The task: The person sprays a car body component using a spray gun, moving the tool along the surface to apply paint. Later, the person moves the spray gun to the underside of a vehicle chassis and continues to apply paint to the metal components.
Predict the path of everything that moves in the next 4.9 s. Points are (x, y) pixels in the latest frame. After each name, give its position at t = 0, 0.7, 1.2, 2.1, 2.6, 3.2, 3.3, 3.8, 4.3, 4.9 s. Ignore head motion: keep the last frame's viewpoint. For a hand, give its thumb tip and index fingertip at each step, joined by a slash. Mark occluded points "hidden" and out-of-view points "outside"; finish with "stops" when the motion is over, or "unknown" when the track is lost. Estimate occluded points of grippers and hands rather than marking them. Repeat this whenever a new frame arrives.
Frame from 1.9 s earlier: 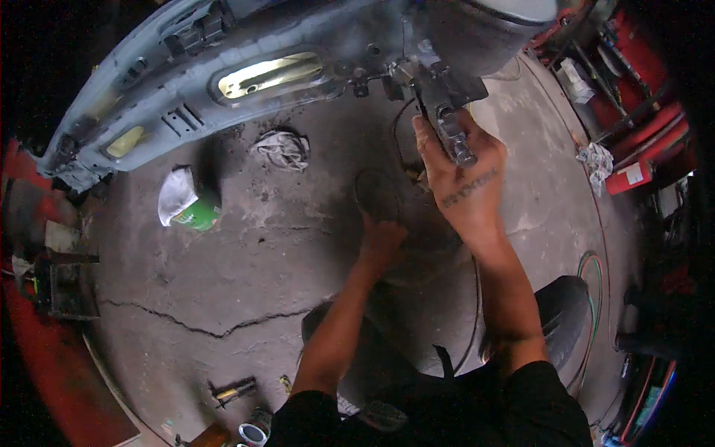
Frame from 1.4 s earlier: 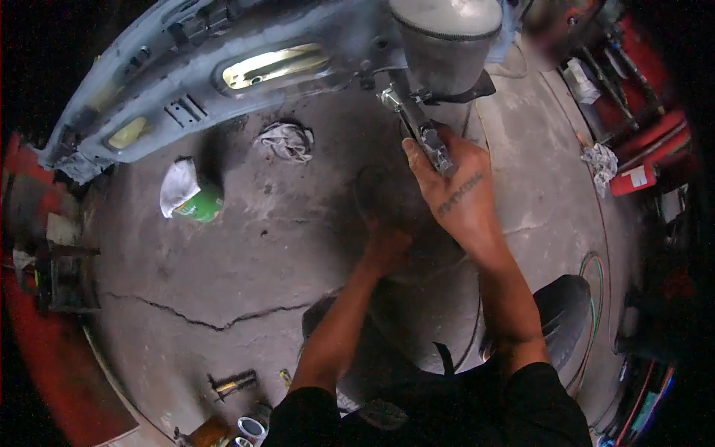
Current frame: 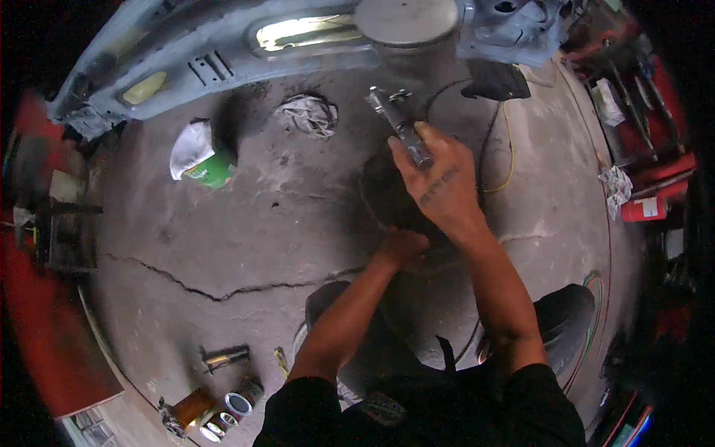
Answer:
metal spray gun with paint cup: (402, 94) (417, 91) (332, 82) (356, 79) (283, 88) (262, 79) (266, 82) (257, 88) (224, 94) (220, 101)
grey air hose: (382, 227) (386, 228) (379, 225) (377, 222) (364, 216) (359, 211) (359, 212) (361, 212) (355, 207) (350, 206)
left hand: (421, 258)/(420, 250) (418, 256)/(419, 250) (412, 251)/(413, 245) (413, 245)/(420, 236) (418, 231)/(412, 222) (405, 207)/(392, 203) (407, 209)/(394, 205) (409, 211)/(397, 206) (399, 198)/(387, 197) (395, 196)/(383, 201)
right hand: (398, 142)/(413, 134) (400, 136)/(416, 130) (346, 132)/(363, 116) (348, 128)/(368, 123) (292, 129)/(306, 114) (269, 113)/(282, 101) (271, 118)/(283, 107) (267, 124)/(279, 109) (240, 129)/(252, 112) (234, 128)/(247, 111)

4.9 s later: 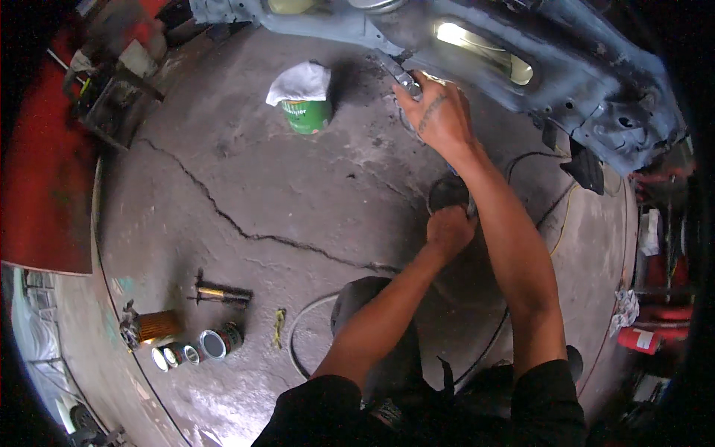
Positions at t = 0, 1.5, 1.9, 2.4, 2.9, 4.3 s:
metal spray gun with paint cup: (397, 56) (683, 219) hidden hidden hidden hidden
grey air hose: (431, 210) (492, 251) (490, 251) (490, 252) (500, 260) (623, 303)
left hand: (475, 220)/(461, 219) (492, 235)/(497, 230) (491, 231)/(492, 223) (489, 233)/(490, 222) (489, 236)/(491, 227) (487, 240)/(484, 235)
right hand: (399, 85)/(411, 79) (659, 235)/(659, 239) (665, 243)/(660, 252) (673, 238)/(670, 240) (678, 246)/(671, 248) unknown

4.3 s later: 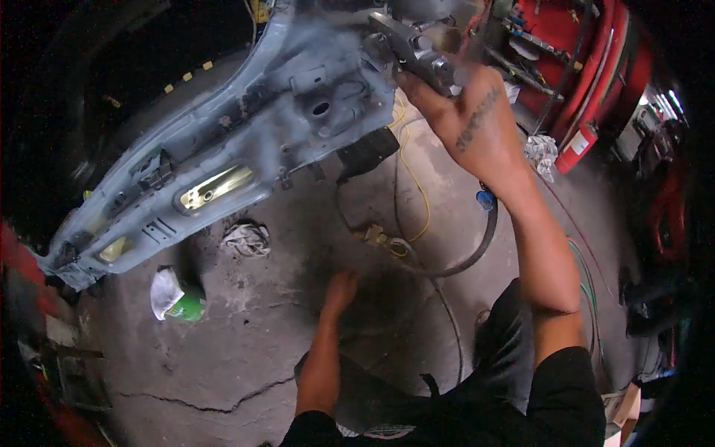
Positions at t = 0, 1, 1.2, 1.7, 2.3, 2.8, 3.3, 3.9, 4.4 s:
metal spray gun with paint cup: (427, 40) (426, 24) (402, 28) (375, 51) (442, 103) (481, 147) (463, 152) (502, 179) (467, 123)
grey air hose: (408, 268) (402, 256) (396, 260) (382, 270) (390, 271) (425, 263) (468, 223) (505, 177) (485, 132)
left hand: (358, 276)/(355, 273) (353, 276)/(351, 273) (351, 276)/(349, 274) (355, 279)/(351, 277) (359, 286)/(354, 280) (352, 288)/(348, 281) (363, 319)/(359, 310) (573, 378)/(561, 375) (628, 292)/(620, 288)
right hand: (418, 89)/(426, 74) (403, 62)/(413, 59) (379, 70)/(390, 69) (361, 103)/(370, 92) (419, 150)/(427, 155) (467, 177)/(469, 184) (464, 181)/(464, 170) (519, 199)/(504, 174) (501, 141)/(485, 134)

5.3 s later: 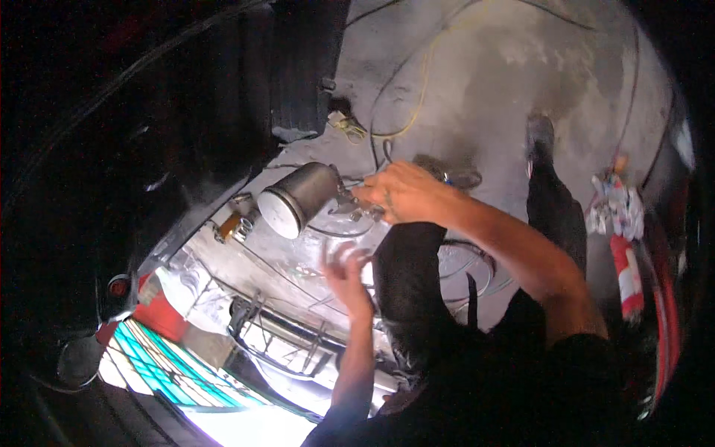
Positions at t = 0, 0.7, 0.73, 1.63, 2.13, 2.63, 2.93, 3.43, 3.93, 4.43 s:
metal spray gun with paint cup: (330, 197) (358, 186) (357, 189) (366, 156) (303, 231) (272, 299) (252, 301) (277, 278) (306, 276) (321, 275)
grey air hose: (341, 234) (374, 137) (373, 138) (365, 193) (294, 264) (226, 279) (215, 283) (236, 205) (287, 215) (298, 218)
left hand: (355, 254)/(336, 242) (349, 193)/(311, 219) (349, 197)/(311, 222) (326, 216)/(303, 221) (350, 225)/(338, 222) (236, 290)/(239, 282) (133, 274)/(134, 262) (185, 77)/(187, 74) (223, 16)/(224, 3) (208, 20)/(204, 12)
right hand: (386, 214)/(354, 192) (403, 173)/(384, 171) (403, 176)/(383, 175) (406, 155)/(387, 152) (333, 251)/(316, 240) (291, 310)/(268, 308) (276, 321)/(252, 317) (291, 306)/(272, 286) (306, 308)/(302, 280) (319, 307)/(318, 279)

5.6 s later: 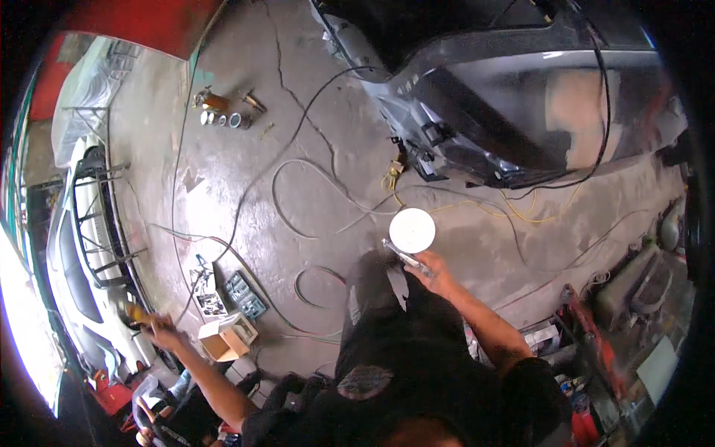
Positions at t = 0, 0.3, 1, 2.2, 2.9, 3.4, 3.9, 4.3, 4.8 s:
metal spray gun with paint cup: (408, 244) (415, 256) (450, 241) (465, 156) (460, 153) (461, 146) (460, 142) (455, 141) (453, 142)
grey air hose: (352, 203) (367, 229) (398, 226) (454, 214) (451, 208) (447, 206) stops
corded work lamp with yellow handle: (125, 308) (140, 381) (337, 254) (367, 189) (356, 192) (358, 192) stops
left hand: (153, 314)/(143, 314) (172, 378)/(169, 379) (347, 298)/(339, 290) (417, 223)/(404, 213) (410, 223)/(397, 215) (417, 222)/(399, 217) stops
right hand: (409, 269)/(411, 258) (414, 275)/(416, 265) (445, 268)/(449, 252) (456, 183)/(452, 176) (454, 174)/(449, 167) (454, 167)/(447, 160) (454, 163)/(445, 157) (449, 163)/(441, 157) (447, 164)/(440, 160)

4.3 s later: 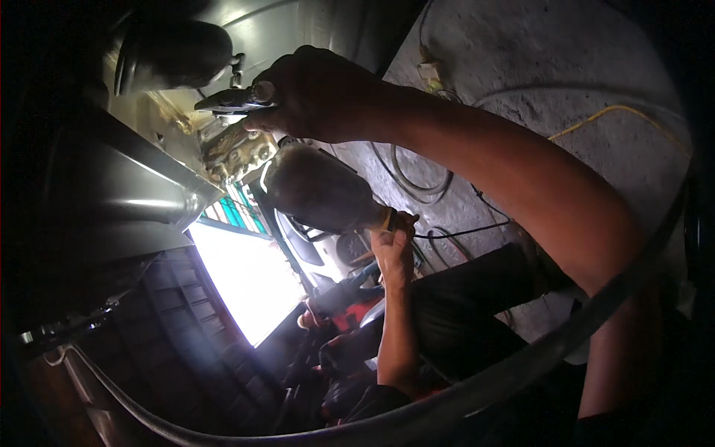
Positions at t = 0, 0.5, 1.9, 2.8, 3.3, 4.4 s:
metal spray gun with paint cup: (218, 80) (227, 79) (240, 84) (242, 91) (227, 112) (246, 93)
grey air hose: (416, 190) (425, 188) (445, 197) (463, 213) (442, 226) (447, 217)
corded work lamp with yellow handle: (324, 192) (333, 188) (342, 182) (370, 201) (358, 213) (371, 217)
left hand: (402, 234)/(391, 211) (404, 231)/(398, 210) (413, 227)/(402, 206) (434, 245)/(426, 220) (435, 249)/(429, 224) (435, 254)/(433, 231)
right hand: (252, 132)/(273, 108) (263, 130)/(283, 109) (292, 118)/(310, 99) (315, 149)/(306, 130) (307, 159)/(297, 146) (313, 158)/(289, 147)

